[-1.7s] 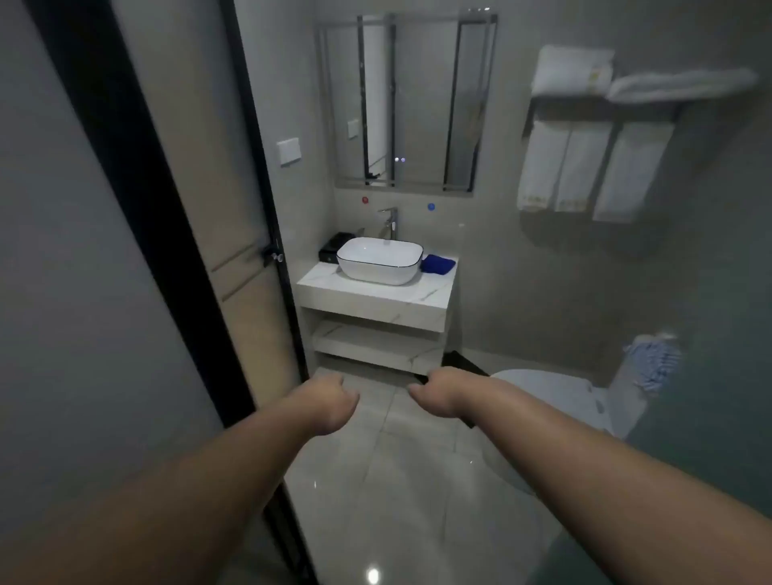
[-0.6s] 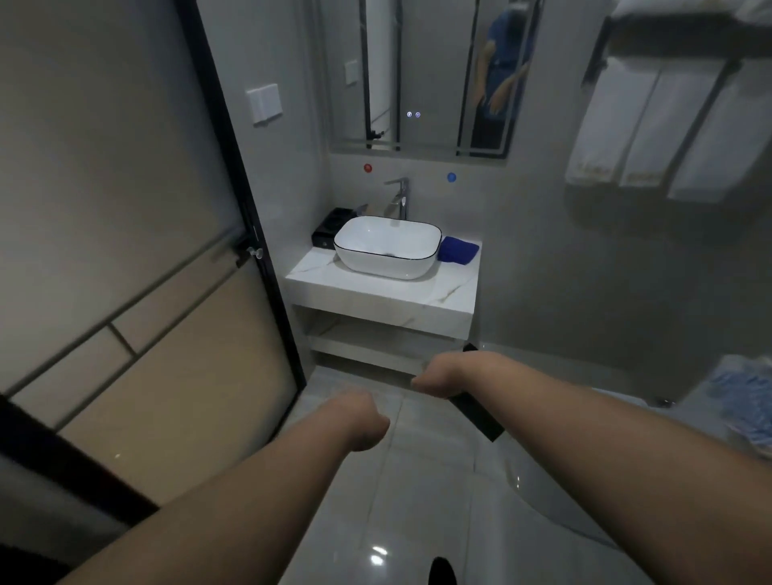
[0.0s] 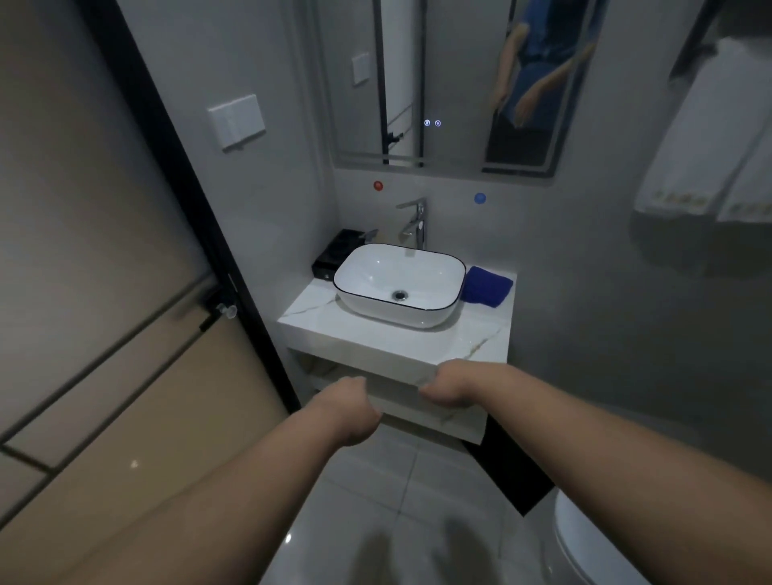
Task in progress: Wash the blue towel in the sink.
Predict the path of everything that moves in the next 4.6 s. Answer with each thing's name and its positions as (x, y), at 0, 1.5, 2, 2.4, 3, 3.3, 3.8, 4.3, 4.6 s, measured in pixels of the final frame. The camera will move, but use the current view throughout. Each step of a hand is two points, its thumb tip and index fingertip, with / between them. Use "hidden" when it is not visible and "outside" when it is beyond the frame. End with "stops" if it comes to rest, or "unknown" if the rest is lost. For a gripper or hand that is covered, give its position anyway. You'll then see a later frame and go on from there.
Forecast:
blue towel: (486, 287) (486, 287) (486, 287) (482, 284) (458, 277) (401, 294) (406, 275) (407, 274) (404, 281)
left hand: (374, 407)/(363, 395) (384, 241)/(379, 237) (406, 252)/(412, 242) (403, 275)/(407, 270) (421, 241)/(420, 258) (406, 256)/(408, 262) (404, 247)/(410, 239) (410, 244)/(414, 244) (398, 263)/(401, 263)
right hand: (423, 386)/(439, 380) (410, 252)/(418, 257) (469, 241)/(465, 241) (466, 275)/(479, 266) (462, 233)/(455, 240) (419, 256)/(413, 261) (400, 207)/(403, 207) (428, 238)/(423, 241) (403, 244)/(397, 251)

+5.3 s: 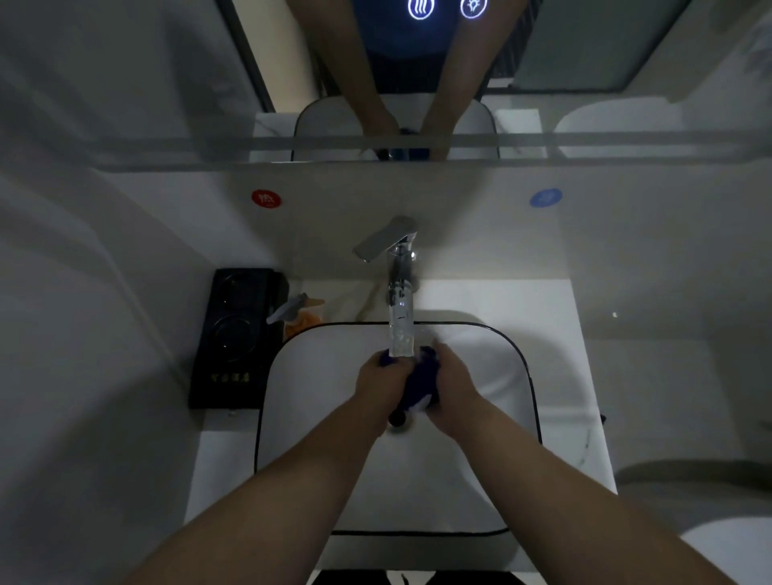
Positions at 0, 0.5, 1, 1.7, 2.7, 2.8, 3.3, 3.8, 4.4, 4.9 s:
blue towel: (414, 381) (384, 389) (422, 377) (397, 380) (360, 424) (364, 427) (414, 399) (419, 438) (396, 439) (396, 465)
chrome faucet lever: (385, 240) (385, 240) (385, 240) (385, 240) (380, 250) (379, 253) stops
left hand: (420, 370)/(414, 359) (377, 372)/(402, 375) (423, 352)/(415, 349) (389, 373)/(395, 358) (352, 442)/(344, 403) (351, 455)/(347, 409) (400, 453)/(416, 409) (455, 470)/(433, 446) (423, 468)/(410, 459) (456, 483)/(422, 494)
right hand: (425, 348)/(404, 361) (391, 358)/(377, 367) (406, 351)/(392, 374) (401, 351)/(388, 366) (369, 320)/(354, 263) (375, 315)/(356, 272) (447, 368)/(414, 380) (421, 402)/(403, 390) (443, 423)/(406, 366) (416, 477)/(396, 421)

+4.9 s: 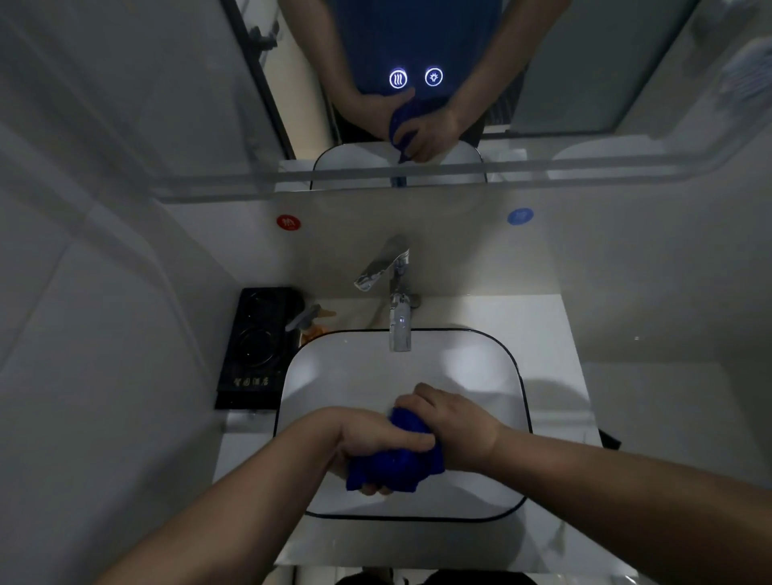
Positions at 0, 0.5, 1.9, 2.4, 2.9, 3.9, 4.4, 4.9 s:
blue towel: (398, 456) (393, 434) (394, 439) (401, 466) (407, 440) (412, 399) (395, 442) (399, 432)
left hand: (440, 443)/(417, 468) (405, 446)/(400, 442) (418, 446)/(425, 457) (447, 463)/(426, 467) (413, 458)/(401, 455) (411, 439)/(402, 430) (425, 452)/(419, 457) (421, 452)/(399, 458)
right hand: (413, 458)/(395, 407) (417, 426)/(390, 392) (417, 454)/(385, 390) (424, 451)/(406, 424) (429, 427)/(404, 401) (431, 416)/(428, 365) (416, 419)/(407, 394) (422, 418)/(395, 403)

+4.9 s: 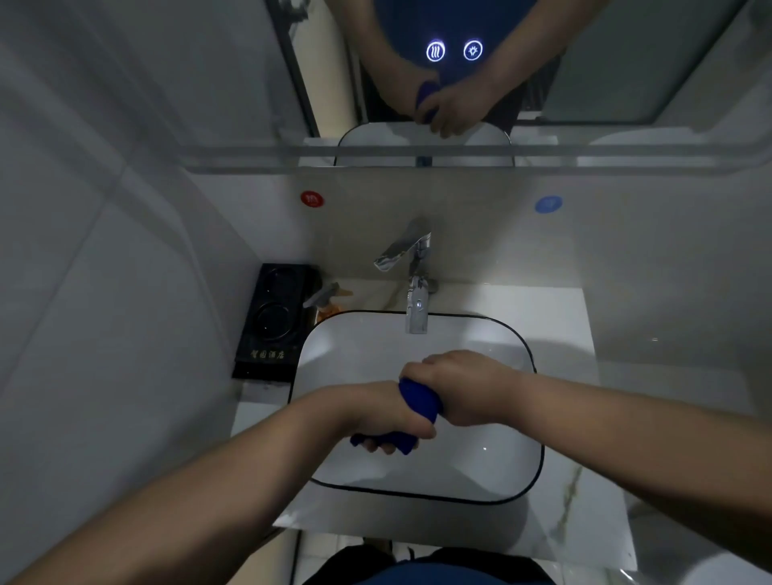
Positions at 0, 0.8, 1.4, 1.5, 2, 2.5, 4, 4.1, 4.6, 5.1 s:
blue towel: (410, 413) (418, 405) (420, 395) (425, 393) (415, 385) (408, 383) (417, 425) (409, 421) (408, 394) (408, 395)
left hand: (431, 434)/(409, 438) (415, 428)/(406, 397) (406, 397)/(408, 377) (414, 396)/(413, 377) (427, 419)/(412, 415) (416, 405)/(431, 422) (456, 445)/(423, 445) (447, 439)/(417, 440) (430, 411)/(413, 416) (425, 391)/(411, 420)
right hand: (434, 401)/(408, 384) (436, 418)/(430, 404) (421, 415)/(423, 408) (426, 416)/(426, 407) (443, 397)/(448, 331) (445, 393)/(417, 331) (434, 415)/(427, 389) (429, 406)/(421, 382) (425, 386)/(417, 366) (430, 407)/(434, 402)

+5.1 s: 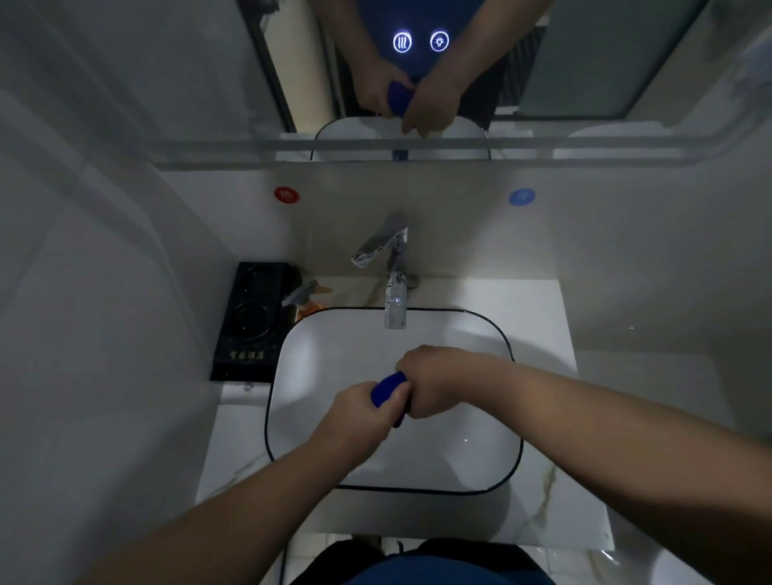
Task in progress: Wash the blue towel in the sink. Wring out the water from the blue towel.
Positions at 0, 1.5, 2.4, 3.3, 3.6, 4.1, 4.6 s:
blue towel: (388, 390) (381, 333) (424, 292) (474, 329) (544, 410) (418, 384) (457, 322)
left hand: (405, 385)/(392, 414) (319, 351)/(358, 334) (354, 275)/(387, 266) (323, 228)/(317, 265) (504, 378)/(481, 228) (452, 211)/(464, 250) (394, 138)/(448, 160)
right hand: (411, 400)/(415, 395) (420, 294)/(401, 293) (591, 236)/(551, 241) (575, 258)/(542, 265) (513, 273)/(483, 301) (523, 226)/(525, 263) (470, 323)/(450, 278)

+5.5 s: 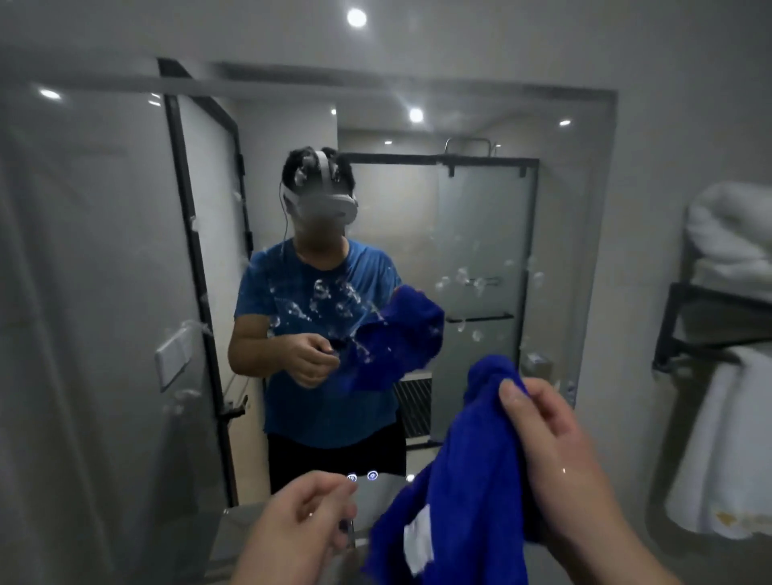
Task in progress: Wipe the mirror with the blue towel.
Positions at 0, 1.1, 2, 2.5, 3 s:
blue towel: (470, 489) (413, 261) (359, 213) (218, 319) (275, 306)
left hand: (348, 488)/(359, 496) (215, 491)/(227, 476) (235, 460)/(218, 441) (148, 513)/(150, 507) (112, 547)/(108, 546)
right hand: (495, 392)/(485, 407) (365, 228)/(368, 222) (305, 213)/(315, 189) (167, 308)/(192, 292) (240, 286)/(246, 263)

